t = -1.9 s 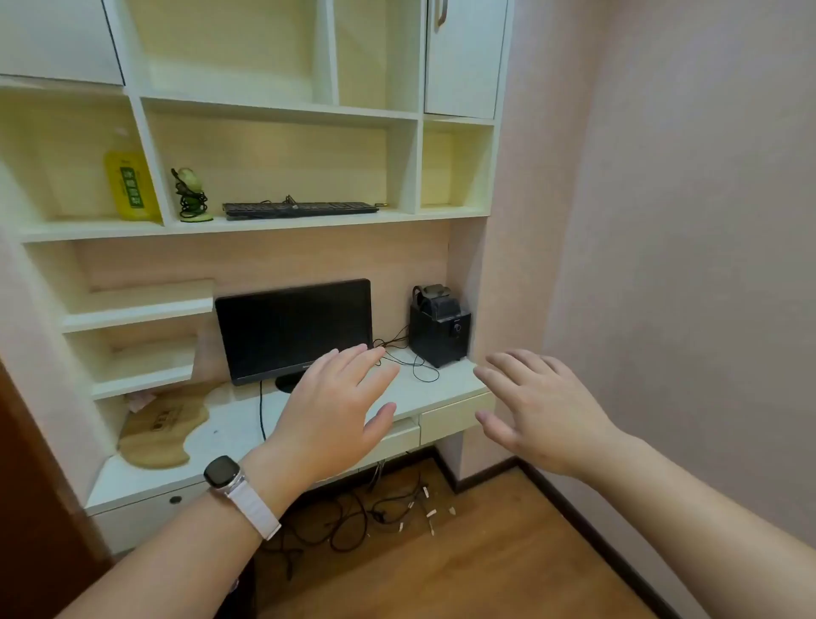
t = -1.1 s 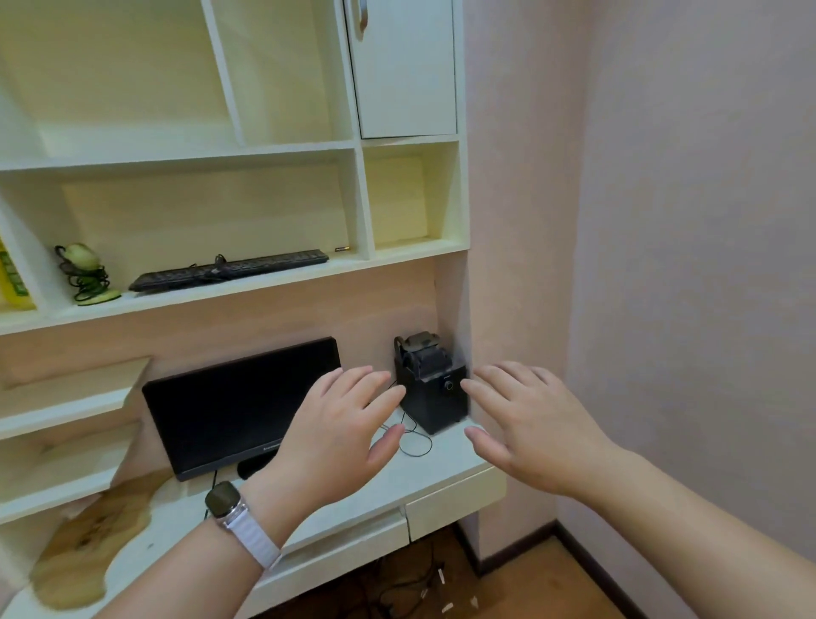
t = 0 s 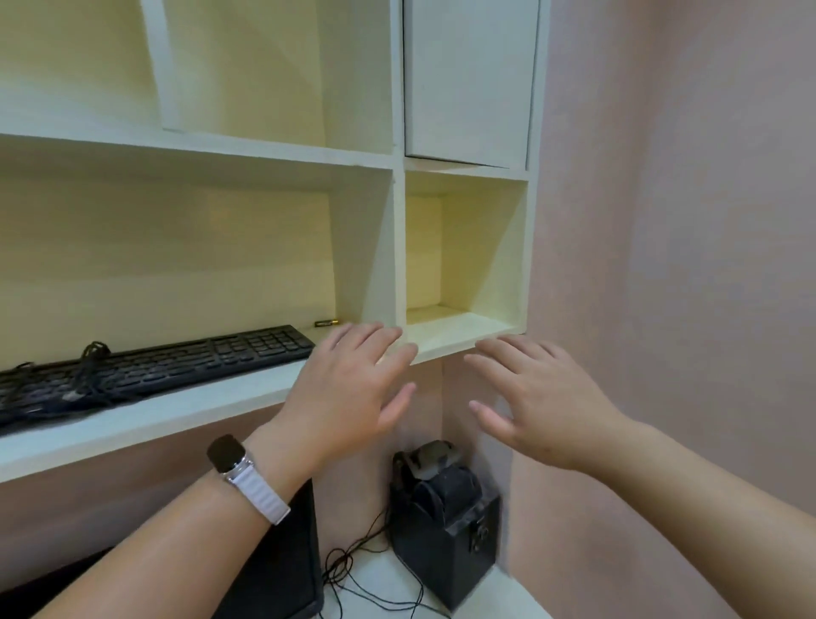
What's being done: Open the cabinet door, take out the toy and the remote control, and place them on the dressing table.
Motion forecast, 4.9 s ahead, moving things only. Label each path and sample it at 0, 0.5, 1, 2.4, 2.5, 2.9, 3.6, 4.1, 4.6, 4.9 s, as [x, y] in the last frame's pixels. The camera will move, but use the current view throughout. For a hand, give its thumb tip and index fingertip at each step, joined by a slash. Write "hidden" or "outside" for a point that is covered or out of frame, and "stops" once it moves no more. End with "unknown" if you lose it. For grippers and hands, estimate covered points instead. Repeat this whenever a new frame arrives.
white cabinet door with metal handle: [469, 70] [469, 70] [469, 70] outside outside outside [650, 82] stops
white and purple toy bubble gun: hidden hidden hidden [447, 124] [447, 124] [447, 124] [447, 124] [429, 129] [434, 106] [467, 66]
black remote with red and blue buttons: hidden hidden hidden [413, 140] [413, 140] [413, 140] [413, 140] [422, 140] [430, 141] [451, 126]
left hand: [403, 384]/[401, 352] [426, 239]/[419, 212] [404, 204]/[399, 180] [435, 197]/[422, 165] [435, 194]/[421, 164] [430, 198]/[420, 165] [443, 151]/[429, 140] [422, 136]/[401, 121] [423, 134]/[412, 129] [448, 132]/[432, 125]
right hand: [473, 404]/[475, 364] [472, 246]/[470, 215] [421, 167]/[406, 127] [606, 125]/[622, 97] [639, 128]/[655, 98] [675, 140]/[684, 114] [493, 137]/[489, 112] [446, 144]/[450, 137] [451, 123]/[453, 128] [474, 97]/[476, 97]

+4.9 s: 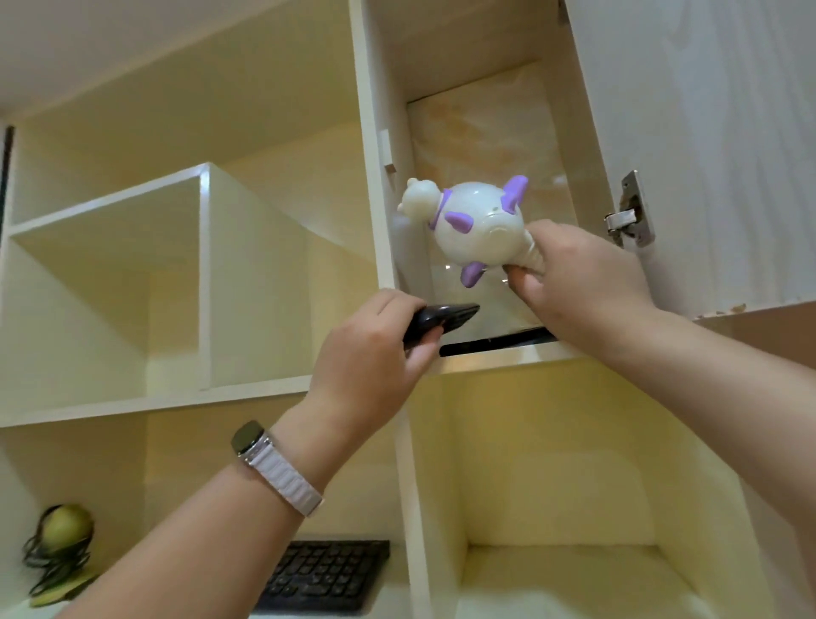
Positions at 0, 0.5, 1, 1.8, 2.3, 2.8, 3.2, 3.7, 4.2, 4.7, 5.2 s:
white and purple toy bubble gun: [482, 227] [518, 245] [393, 396] hidden hidden hidden hidden hidden hidden hidden hidden
black remote with red and blue buttons: [433, 319] [405, 345] [323, 401] hidden hidden hidden hidden hidden hidden hidden hidden
left hand: [433, 326]/[423, 320] [391, 369]/[383, 330] [339, 451]/[328, 454] unknown
right hand: [511, 255]/[527, 248] [519, 296]/[523, 295] [469, 471]/[449, 466] unknown

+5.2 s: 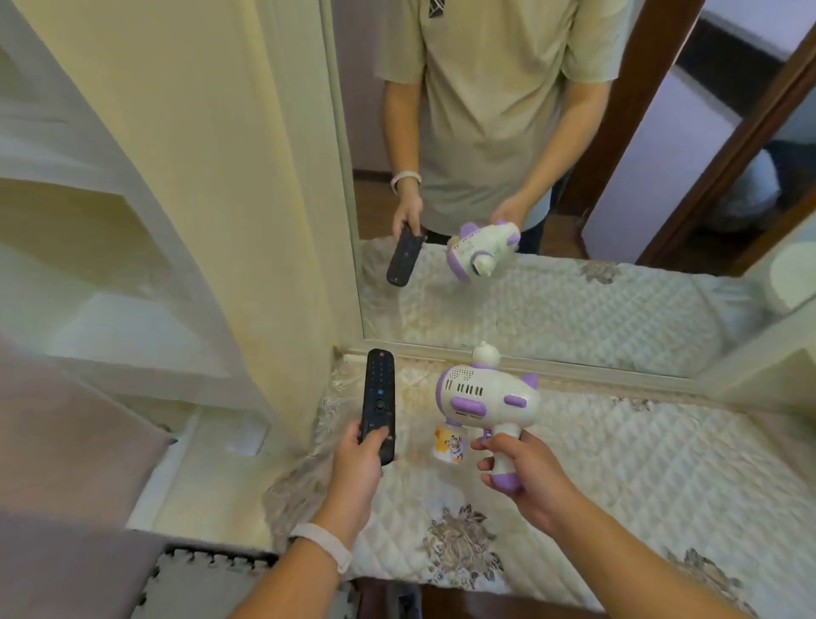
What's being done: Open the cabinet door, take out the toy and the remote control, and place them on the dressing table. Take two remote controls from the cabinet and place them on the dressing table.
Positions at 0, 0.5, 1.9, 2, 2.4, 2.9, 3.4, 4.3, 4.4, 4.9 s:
white and purple toy bubble gun: [487, 401] [434, 387] [435, 385] [435, 385] [435, 385] hidden hidden hidden hidden hidden
left hand: [383, 428]/[385, 418] [371, 429]/[373, 415] [420, 508]/[390, 485] [407, 532]/[374, 507] outside unknown
right hand: [484, 447]/[480, 436] [434, 426]/[432, 416] [468, 471]/[452, 446] [455, 499]/[438, 469] outside unknown

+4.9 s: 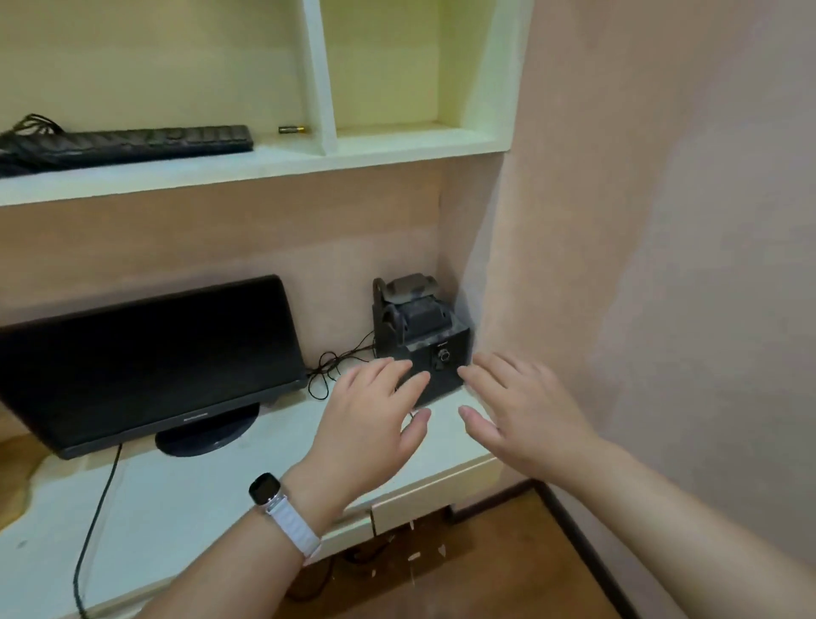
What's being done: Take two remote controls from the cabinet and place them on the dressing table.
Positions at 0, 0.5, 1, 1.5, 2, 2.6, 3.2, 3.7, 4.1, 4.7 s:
left hand: [424, 413]/[420, 380] [395, 280]/[395, 253] [395, 115]/[388, 86] outside outside outside outside outside outside outside
right hand: [465, 408]/[465, 375] [444, 263]/[449, 241] [449, 71]/[446, 50] outside outside outside outside outside outside outside

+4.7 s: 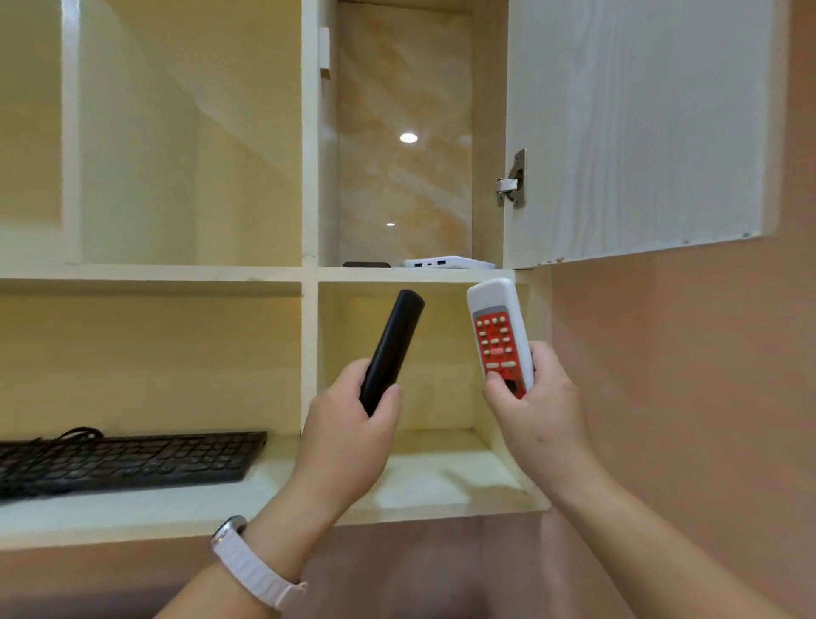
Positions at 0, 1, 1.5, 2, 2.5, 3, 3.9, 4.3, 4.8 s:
slim black remote: [390, 354] outside hidden hidden hidden hidden hidden hidden hidden
white remote with red keypad: [500, 340] outside hidden hidden hidden hidden hidden hidden hidden
left hand: [397, 384]/[399, 385] outside unknown
right hand: [492, 373]/[498, 373] outside unknown

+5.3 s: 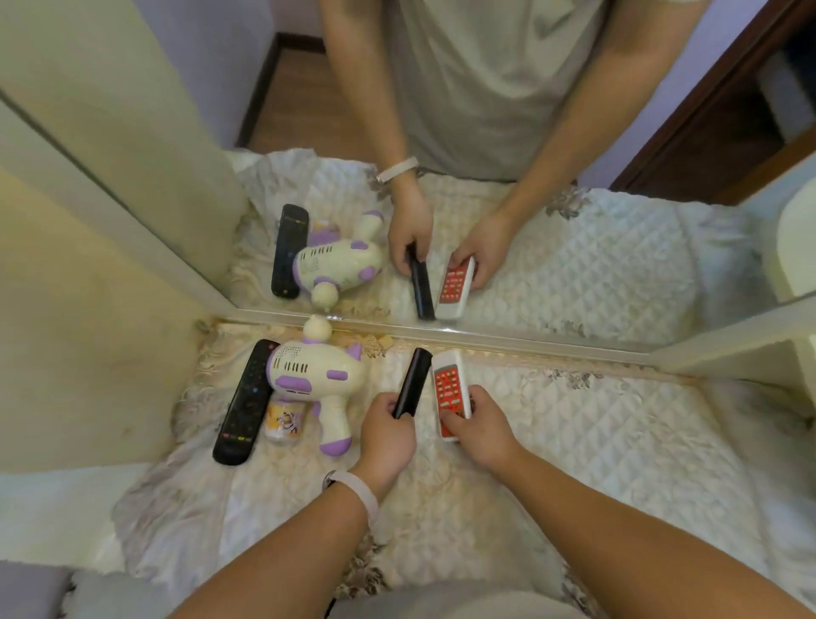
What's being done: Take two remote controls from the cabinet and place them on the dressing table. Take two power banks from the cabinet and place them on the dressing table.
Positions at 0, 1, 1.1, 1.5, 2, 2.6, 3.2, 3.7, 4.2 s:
slim black remote: [412, 384] [410, 402] [410, 402] [410, 402] hidden hidden hidden hidden hidden
left hand: [402, 417]/[408, 400] [434, 533]/[405, 500] [419, 590]/[386, 549] outside unknown
right hand: [442, 411]/[451, 398] [484, 471]/[467, 432] [472, 515]/[448, 467] outside unknown

